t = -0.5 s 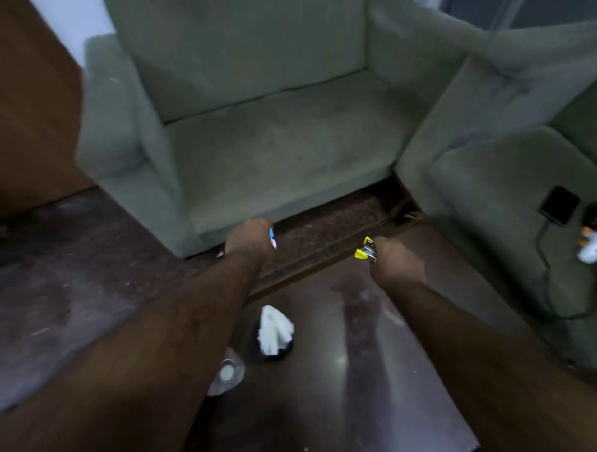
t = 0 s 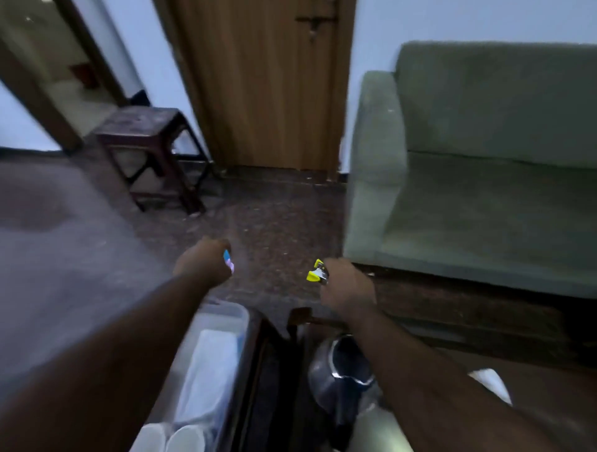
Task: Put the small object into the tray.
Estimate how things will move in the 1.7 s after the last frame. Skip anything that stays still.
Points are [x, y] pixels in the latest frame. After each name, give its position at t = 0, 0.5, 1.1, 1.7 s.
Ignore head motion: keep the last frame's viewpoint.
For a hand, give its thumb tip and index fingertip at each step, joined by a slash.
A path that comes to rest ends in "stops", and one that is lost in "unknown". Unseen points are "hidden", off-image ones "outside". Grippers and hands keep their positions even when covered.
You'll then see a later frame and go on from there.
small blue and pink packet: [229, 262] [150, 321] [163, 315] [162, 317]
small yellow and black packets: [318, 272] [168, 314] [174, 311] [180, 330]
left hand: [232, 265]/[227, 261] [153, 323]/[151, 316] [161, 315]/[157, 305] [161, 332]/[159, 322]
right hand: [324, 283]/[323, 273] [171, 319]/[178, 313] [168, 318]/[179, 309] [171, 340]/[180, 342]

